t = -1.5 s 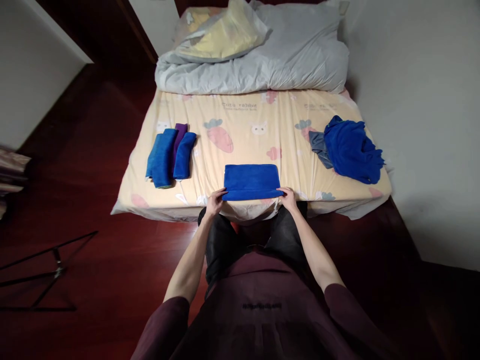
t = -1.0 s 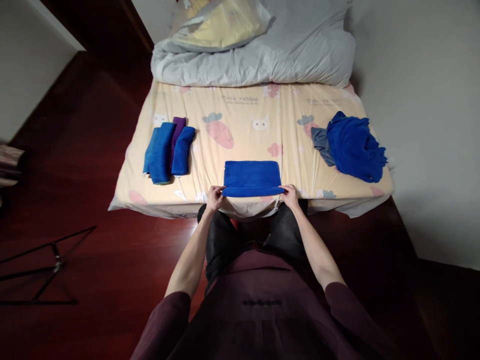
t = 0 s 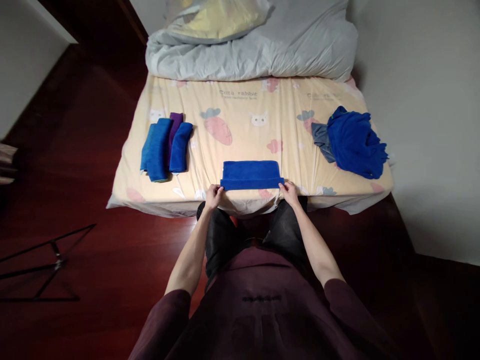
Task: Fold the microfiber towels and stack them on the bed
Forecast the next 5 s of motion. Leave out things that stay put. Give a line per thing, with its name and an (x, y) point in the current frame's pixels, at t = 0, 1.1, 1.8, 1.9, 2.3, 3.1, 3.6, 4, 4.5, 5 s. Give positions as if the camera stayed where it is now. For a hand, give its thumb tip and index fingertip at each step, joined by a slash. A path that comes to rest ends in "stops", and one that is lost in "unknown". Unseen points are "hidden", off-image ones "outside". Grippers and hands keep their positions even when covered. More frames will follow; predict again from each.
left hand: (222, 187)/(222, 189) (222, 186)/(222, 191) (226, 187)/(225, 184) (233, 191)/(233, 181) (230, 192)/(237, 178) (226, 187)/(226, 181) (223, 182)/(222, 184) (222, 183)/(222, 185) (222, 181)/(221, 183) (239, 191)/(239, 194)
right hand: (280, 183)/(286, 191) (280, 181)/(285, 191) (279, 185)/(278, 182) (273, 188)/(271, 181) (274, 189)/(266, 177) (274, 183)/(274, 178) (275, 174)/(278, 179) (275, 174)/(279, 180) (274, 176)/(278, 178) (264, 177)/(260, 168)

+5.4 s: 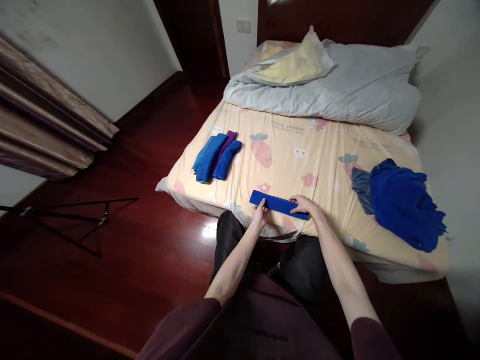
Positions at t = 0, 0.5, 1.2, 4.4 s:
blue microfiber towel: (280, 205) (266, 192) (218, 166) (218, 163)
left hand: (267, 197)/(265, 203) (258, 176)/(256, 174) (207, 154)/(207, 150) unknown
right hand: (291, 213)/(289, 201) (276, 209)/(274, 204) (209, 181)/(215, 177) (409, 222)/(405, 217)

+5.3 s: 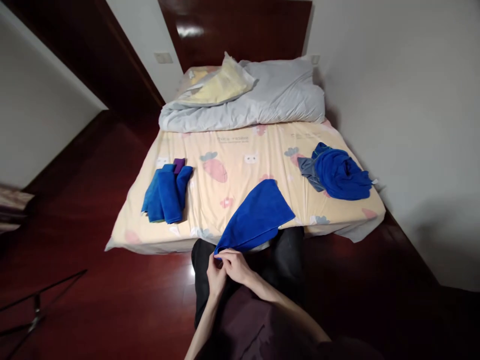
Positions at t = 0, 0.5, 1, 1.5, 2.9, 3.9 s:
blue microfiber towel: (257, 216) (250, 217) (242, 230) (230, 264) (222, 267) (244, 176)
left hand: (229, 258)/(224, 253) (217, 256)/(224, 256) (190, 266)/(194, 258) (144, 280)/(149, 275) (88, 317)/(90, 315) (142, 188)/(142, 186)
right hand: (223, 258)/(211, 259) (240, 248)/(236, 240) (267, 231)/(263, 229) (299, 259)/(300, 264) (343, 255)/(344, 251) (335, 172)/(335, 167)

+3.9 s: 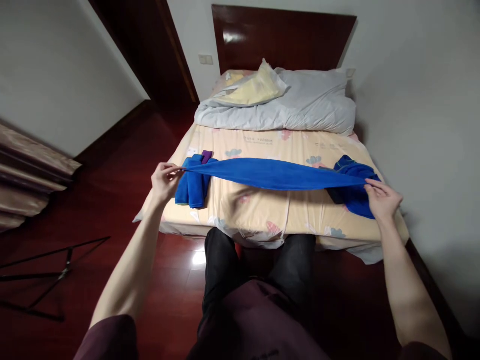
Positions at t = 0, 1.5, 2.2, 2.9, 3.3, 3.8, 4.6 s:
blue microfiber towel: (274, 175) (267, 198) (271, 190) stops
left hand: (185, 170)/(183, 169) (223, 204)/(225, 201) (242, 205)/(241, 195) (242, 205)/(241, 195) (242, 205)/(241, 195) (241, 204)/(240, 195) (286, 206)/(287, 198)
right hand: (365, 185)/(366, 181) (315, 211)/(312, 205) (249, 203)/(250, 194) (298, 203)/(301, 195) (313, 205)/(317, 198) (283, 208)/(287, 199) (282, 210)/(284, 202)

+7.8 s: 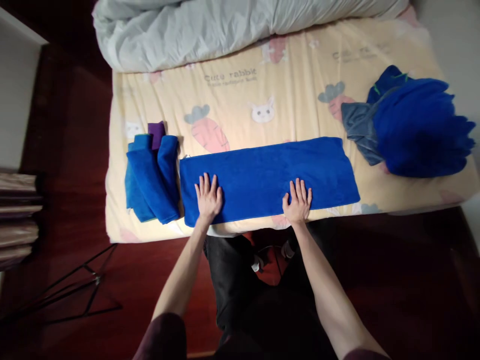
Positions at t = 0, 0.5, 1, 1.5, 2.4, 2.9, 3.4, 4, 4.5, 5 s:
left hand: (220, 187)/(214, 174) (229, 203)/(225, 187) stops
right hand: (289, 196)/(291, 181) (290, 197)/(290, 184) (235, 192)/(227, 180) (289, 161)/(284, 149) (333, 143)/(326, 136) (358, 136)/(356, 138) (335, 129)/(338, 130) (340, 131)/(341, 124) (327, 143)/(327, 131) (310, 170)/(310, 156)

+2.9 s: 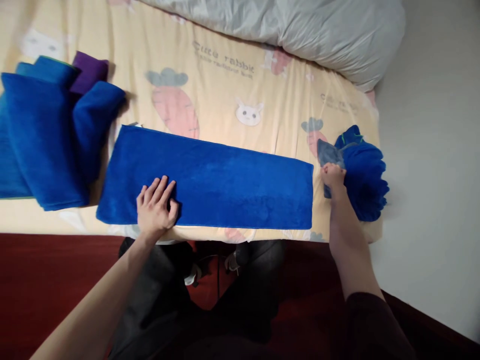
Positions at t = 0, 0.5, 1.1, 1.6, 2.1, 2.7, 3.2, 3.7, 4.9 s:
left hand: (178, 202)/(177, 181) (178, 203)/(177, 181) (178, 203)/(177, 180) (178, 202)/(177, 181) (177, 201)/(177, 181) (114, 232)/(113, 211) (154, 264)/(153, 244) (209, 301)/(214, 288) (240, 248)/(225, 220)
right hand: (323, 171)/(321, 172) (309, 158)/(310, 160) (311, 161)/(314, 156) (299, 169)/(302, 157) (279, 189)/(282, 175) (300, 225)/(309, 214) (270, 263)/(273, 247) (256, 263)/(263, 246) (256, 264)/(263, 247)

